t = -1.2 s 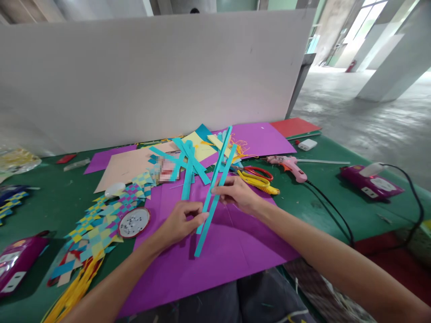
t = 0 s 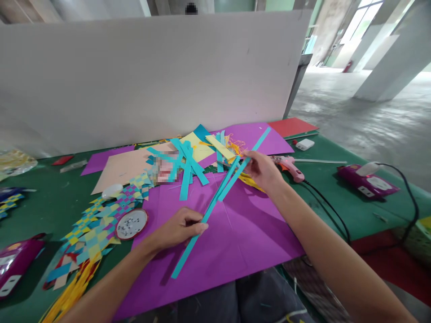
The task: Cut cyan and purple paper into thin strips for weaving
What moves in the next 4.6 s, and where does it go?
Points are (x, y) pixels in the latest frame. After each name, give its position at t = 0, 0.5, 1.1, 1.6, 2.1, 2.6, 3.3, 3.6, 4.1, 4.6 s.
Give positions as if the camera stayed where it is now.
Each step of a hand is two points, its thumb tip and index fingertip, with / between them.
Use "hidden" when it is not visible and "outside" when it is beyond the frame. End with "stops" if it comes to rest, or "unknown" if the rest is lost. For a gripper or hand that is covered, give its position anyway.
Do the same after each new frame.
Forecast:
thin cyan paper strip: (206, 216) (203, 201) (205, 211) (207, 213) (212, 217) (211, 212) stops
thin cyan paper strip: (245, 163) (220, 219) (208, 224) (210, 226) (212, 234) (211, 227) stops
wide cyan paper strip: (195, 166) (195, 166) (195, 166) (195, 166) (195, 166) (196, 165) (212, 230) (204, 222) (175, 183) (207, 225)
left hand: (208, 223)/(188, 231) (208, 208)/(197, 221) (209, 211)/(192, 225) (211, 218)/(211, 214) (214, 224)/(216, 217) (214, 227)/(219, 223) (187, 196)/(199, 199) (210, 218)/(198, 227) (189, 197)/(189, 192) (208, 214)/(200, 218)
right hand: (244, 153)/(250, 157) (212, 208)/(212, 204) (210, 200)/(209, 182) (210, 194)/(207, 193) (212, 192)/(205, 184) (214, 183)/(213, 185) (239, 152)/(239, 148) (228, 158)/(226, 158) (210, 196)/(210, 198) (215, 178)/(208, 172)

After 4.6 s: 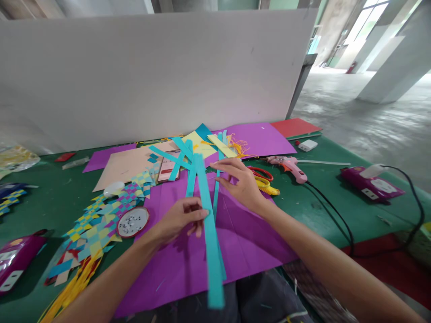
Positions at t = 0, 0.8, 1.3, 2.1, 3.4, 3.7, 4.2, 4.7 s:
wide cyan paper strip: (209, 224) (176, 198) (153, 231) (138, 229) (140, 218) stops
scissors with red and yellow handles: (257, 174) (257, 174) (242, 171) (245, 161) (232, 185) stops
left hand: (210, 213)/(202, 218) (196, 197)/(195, 196) (200, 208)/(201, 205) (198, 209)/(197, 206) (190, 198)/(187, 198) stops
right hand: (217, 177)/(210, 171) (215, 192)/(213, 194) (245, 170)/(246, 170) (244, 170)/(249, 156) (237, 185)/(225, 173) stops

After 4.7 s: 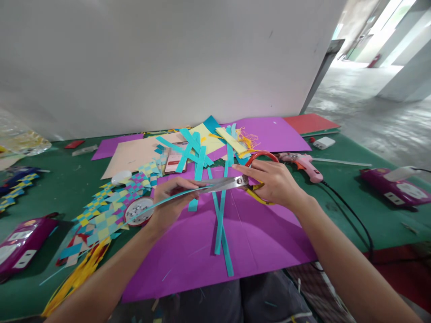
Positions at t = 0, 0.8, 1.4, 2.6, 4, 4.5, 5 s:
scissors with red and yellow handles: (242, 181) (243, 180) (243, 179) (243, 180) (241, 181) (237, 186) (236, 188)
right hand: (247, 180)/(234, 168) (243, 183)/(235, 166) (243, 184)/(235, 166) (246, 181)/(235, 167) (249, 181)/(234, 171) (246, 185)/(230, 174) (238, 192)/(230, 178)

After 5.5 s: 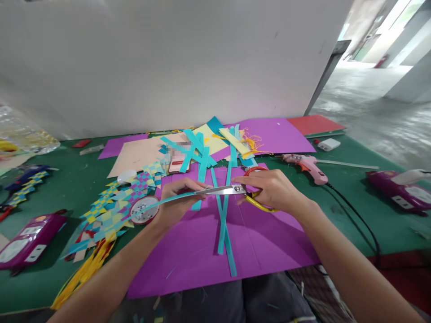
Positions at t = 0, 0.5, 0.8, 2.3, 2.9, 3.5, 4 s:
wide cyan paper strip: (155, 205) (154, 208) (155, 206) (164, 210) (160, 204) (164, 200) (163, 200)
left hand: (206, 196)/(202, 193) (208, 197)/(205, 195) (208, 197)/(205, 196) (212, 197)/(213, 197) (206, 193)/(206, 190) stops
right hand: (245, 190)/(235, 181) (234, 205)/(231, 181) (235, 201)/(231, 183) (235, 195)/(227, 180) (236, 203)/(234, 178) (234, 207)/(232, 181) (234, 210)/(233, 183)

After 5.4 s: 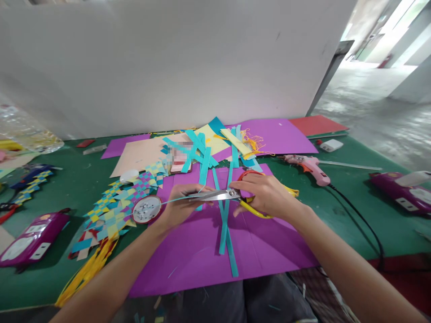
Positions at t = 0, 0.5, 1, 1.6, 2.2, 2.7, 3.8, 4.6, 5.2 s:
wide cyan paper strip: (167, 202) (163, 205) (172, 206) (165, 198) (164, 198) (168, 203) (172, 194) (174, 193) (177, 196)
left hand: (212, 199)/(214, 198) (215, 199)/(215, 200) (215, 199)/(217, 196) (207, 195)/(211, 191) (208, 195)/(213, 192) (211, 198)/(215, 193) (209, 193)/(211, 189) (208, 193)/(210, 190) (214, 198)/(216, 194)
right hand: (234, 215)/(232, 189) (234, 210)/(234, 191) (243, 197)/(226, 184) (235, 208)/(232, 183) (235, 204)/(232, 186) (238, 197)/(234, 185) (237, 211)/(232, 182) (235, 212)/(233, 191) (237, 197)/(228, 182)

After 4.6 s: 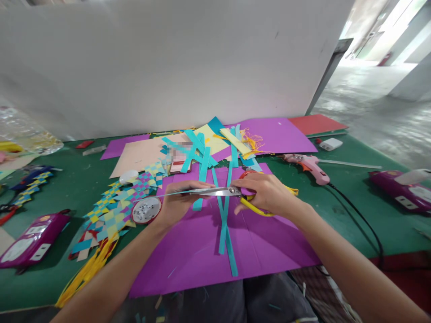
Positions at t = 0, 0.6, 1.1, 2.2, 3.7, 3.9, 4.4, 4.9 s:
wide cyan paper strip: (174, 193) (177, 196) (176, 192) (178, 191) (185, 192) (185, 192) (186, 191) (192, 191)
scissors with red and yellow handles: (235, 191) (233, 187) (241, 179) (233, 192) (234, 190) (233, 191) (233, 192) (233, 185)
right hand: (234, 212)/(233, 190) (236, 197)/(228, 182) (234, 208)/(233, 176) (233, 216)/(231, 189) (232, 214)/(228, 185) (232, 216)/(229, 186) (232, 214)/(231, 191) (239, 193)/(228, 179)

